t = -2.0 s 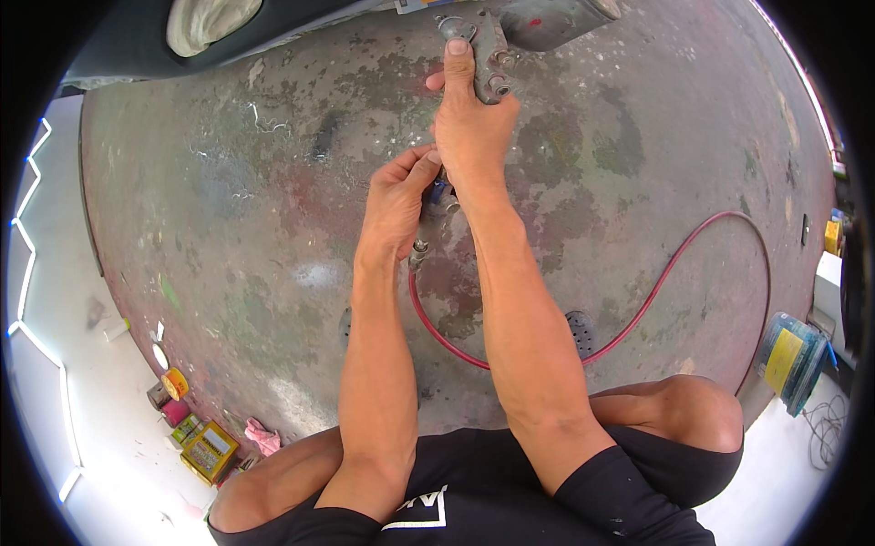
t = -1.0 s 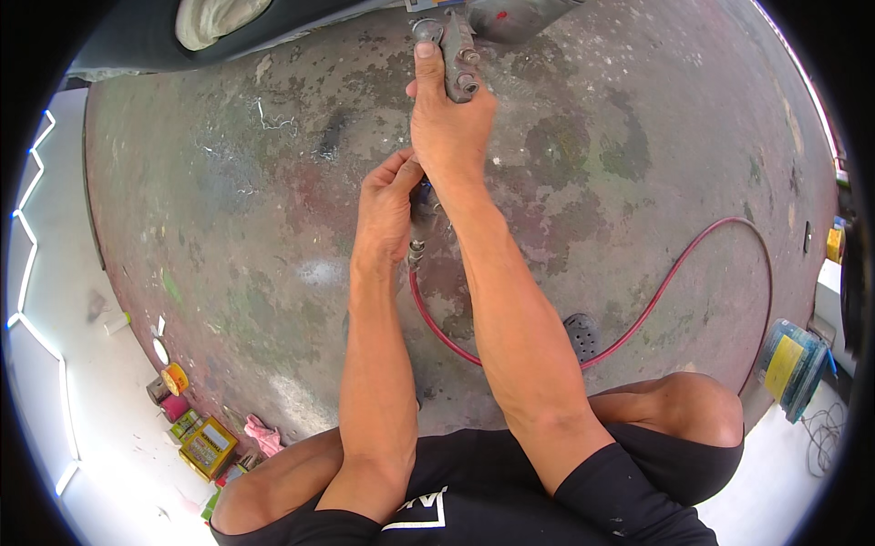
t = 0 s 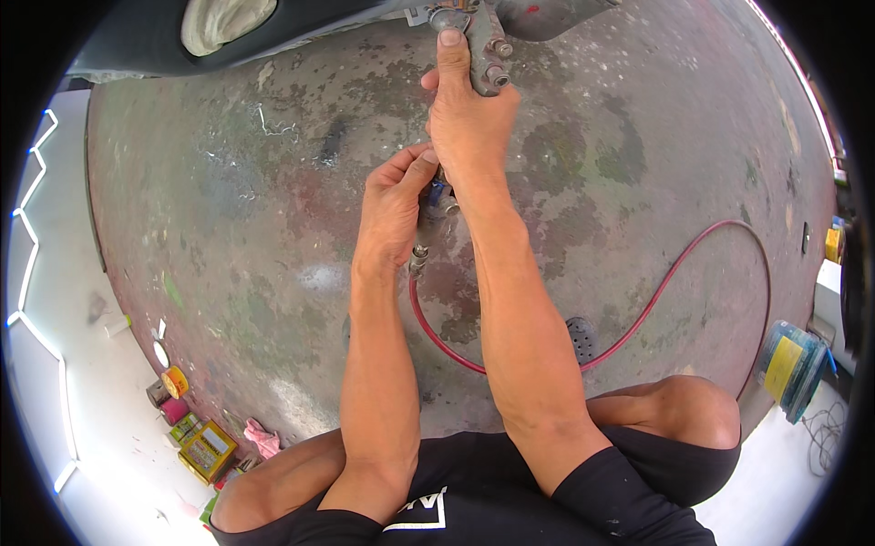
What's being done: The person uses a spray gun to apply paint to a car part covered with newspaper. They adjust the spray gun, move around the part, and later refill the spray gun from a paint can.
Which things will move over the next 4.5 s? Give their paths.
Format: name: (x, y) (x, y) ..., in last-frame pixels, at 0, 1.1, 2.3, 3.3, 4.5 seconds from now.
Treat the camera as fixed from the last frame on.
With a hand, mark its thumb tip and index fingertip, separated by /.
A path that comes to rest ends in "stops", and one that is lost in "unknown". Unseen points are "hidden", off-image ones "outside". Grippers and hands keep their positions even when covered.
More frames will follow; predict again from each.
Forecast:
metal spray gun with paint cup and red air hose: (487, 45) (487, 45) (473, 46) (495, 39) (453, 54)
left hand: (430, 149)/(447, 146) (430, 148)/(449, 147) (420, 153)/(436, 151) (433, 150)/(447, 149) (411, 164)/(428, 157)
right hand: (444, 31)/(430, 67) (442, 30)/(431, 68) (431, 38)/(417, 77) (451, 26)/(440, 57) (414, 55)/(412, 82)

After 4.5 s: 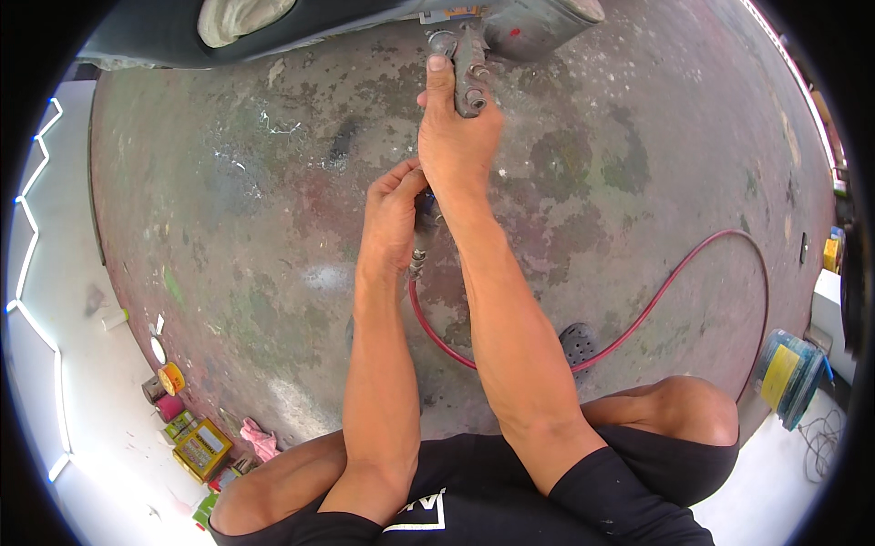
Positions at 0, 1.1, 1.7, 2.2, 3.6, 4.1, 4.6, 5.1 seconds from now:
metal spray gun with paint cup and red air hose: (470, 60) (620, 63) (637, 80) (640, 86) (626, 91) stops
left hand: (424, 166)/(440, 160) (537, 144)/(545, 150) (494, 14)/(482, 9) outside outside outside outside outside
right hand: (434, 58)/(429, 85) (600, 43)/(568, 67) (624, 60)/(583, 82) (639, 59)/(595, 80) (630, 65)/(584, 83) (619, 68)/(577, 84) (626, 67)/(583, 89) (622, 68)/(583, 90)

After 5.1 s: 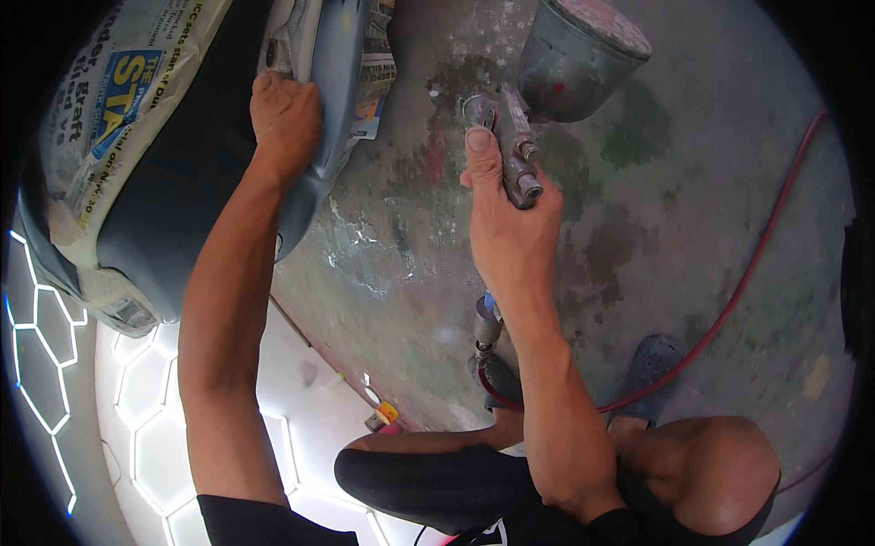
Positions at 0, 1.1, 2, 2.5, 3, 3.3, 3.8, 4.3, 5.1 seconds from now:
metal spray gun with paint cup and red air hose: (514, 136) (511, 135) (497, 149) (504, 142) (520, 131) (500, 131) (527, 104) hidden hidden
left hand: (298, 107)/(297, 110) (297, 92)/(293, 91) (300, 109)/(295, 96) (309, 79)/(304, 70) (323, 20)/(322, 10) (319, 54)/(316, 45) (351, 12)/(338, 14) (351, 11)/outside outside
right hand: (472, 129)/(474, 175) (474, 127)/(473, 167) (460, 150)/(462, 180) (476, 149)/(471, 181) (495, 135)/(488, 167) (474, 133)/(471, 168) (496, 102)/(488, 139) unknown

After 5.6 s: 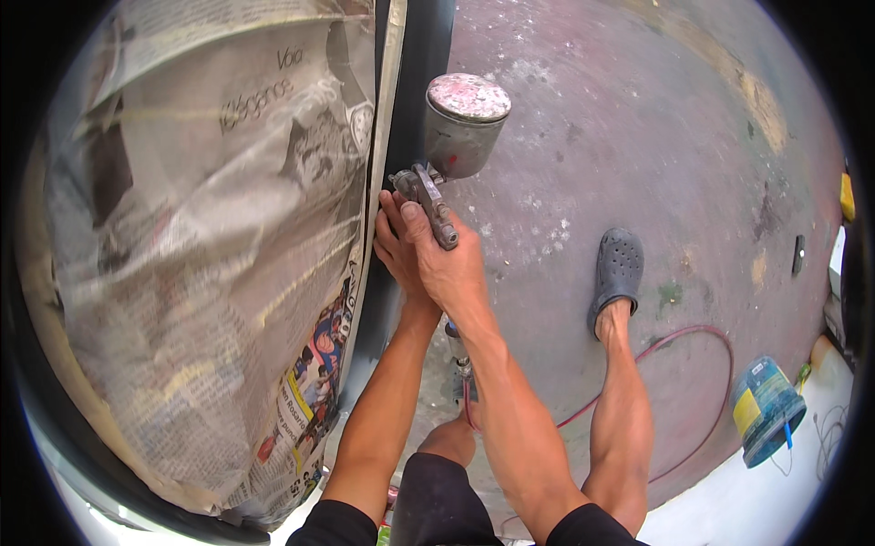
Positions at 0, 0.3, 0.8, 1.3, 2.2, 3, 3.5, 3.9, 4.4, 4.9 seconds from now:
metal spray gun with paint cup and red air hose: (429, 195) (446, 150) (460, 101) (520, 57) (583, 70) (583, 77) (586, 82) (613, 99) (602, 134) (551, 185)
left hand: (434, 225)/(397, 197) (439, 201)/(399, 173) (461, 110)/(412, 75) (476, 30)/outside (461, 45)/(456, 32) (414, 64)/(414, 15) outside outside (455, 30)/outside (426, 187)/(392, 138)
right hand: (406, 206)/(408, 216) (421, 155)/(420, 169) (439, 94)/(437, 113) (498, 42)/(484, 92) (569, 50)/(544, 98) (600, 61)/(545, 114) (602, 62)/(545, 111) (627, 84)/(565, 125) (599, 122)/(550, 158) (535, 188)/(507, 222)

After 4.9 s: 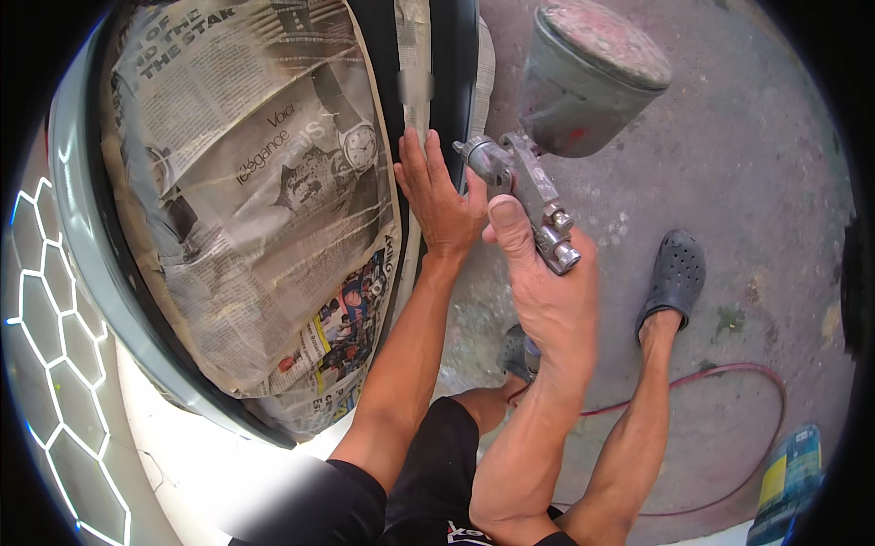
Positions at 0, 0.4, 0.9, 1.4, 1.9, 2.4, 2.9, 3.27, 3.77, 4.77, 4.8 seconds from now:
metal spray gun with paint cup and red air hose: (530, 188) (505, 205) (598, 281) outside (372, 512) (374, 539) (365, 514) (347, 484) (328, 468) (337, 444) (337, 441)
left hand: (468, 172)/(428, 130) (464, 267)/(461, 250) (431, 477)/(430, 487) (538, 502)/(525, 480) outside outside (397, 538)/(399, 535) (376, 512)/(380, 508) (361, 488)/(366, 486) (331, 406)/(322, 415) (330, 402)/(321, 413)
right hand: (490, 197)/(495, 220) (476, 228)/(486, 222) (471, 376)/(506, 342) outside outside/(375, 534) outside (358, 528)/(368, 522) (343, 497)/(354, 489) (320, 475)/(331, 470) (331, 442)/(338, 433) (331, 439)/(338, 429)

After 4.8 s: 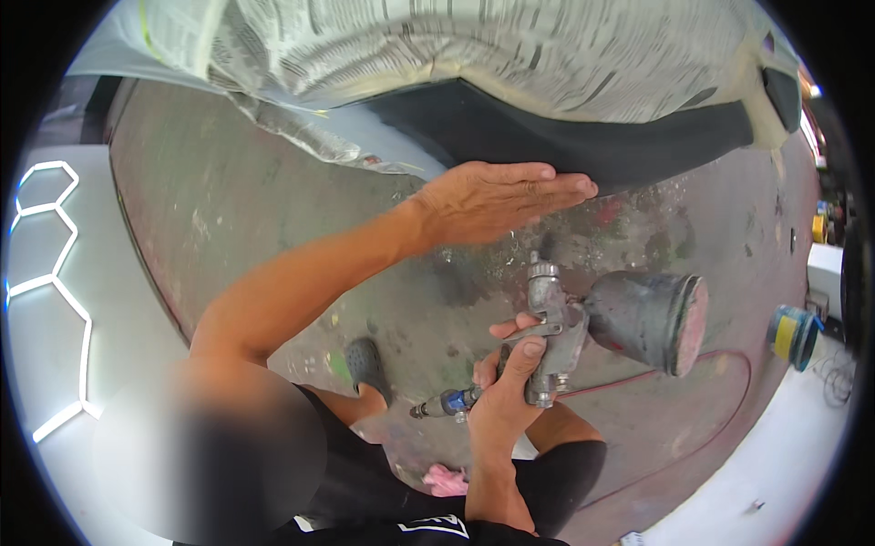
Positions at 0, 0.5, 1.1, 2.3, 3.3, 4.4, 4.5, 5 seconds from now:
metal spray gun with paint cup and red air hose: (562, 329) (580, 329) (564, 336) (520, 340) (501, 351) (500, 384) (484, 380) (514, 381)
left hand: (524, 216)/(582, 200) (566, 178)/(578, 77) (536, 207)/(586, 204) (457, 352)/(479, 365) (440, 388)/(462, 388) (382, 351)/(365, 310) stops
right hand: (524, 337)/(522, 312) (554, 328)/(544, 306) (544, 330)/(530, 313) (472, 359)/(486, 332) (425, 378)/(445, 351) (448, 371)/(460, 355) (434, 369)/(448, 353) (463, 366)/(471, 353)

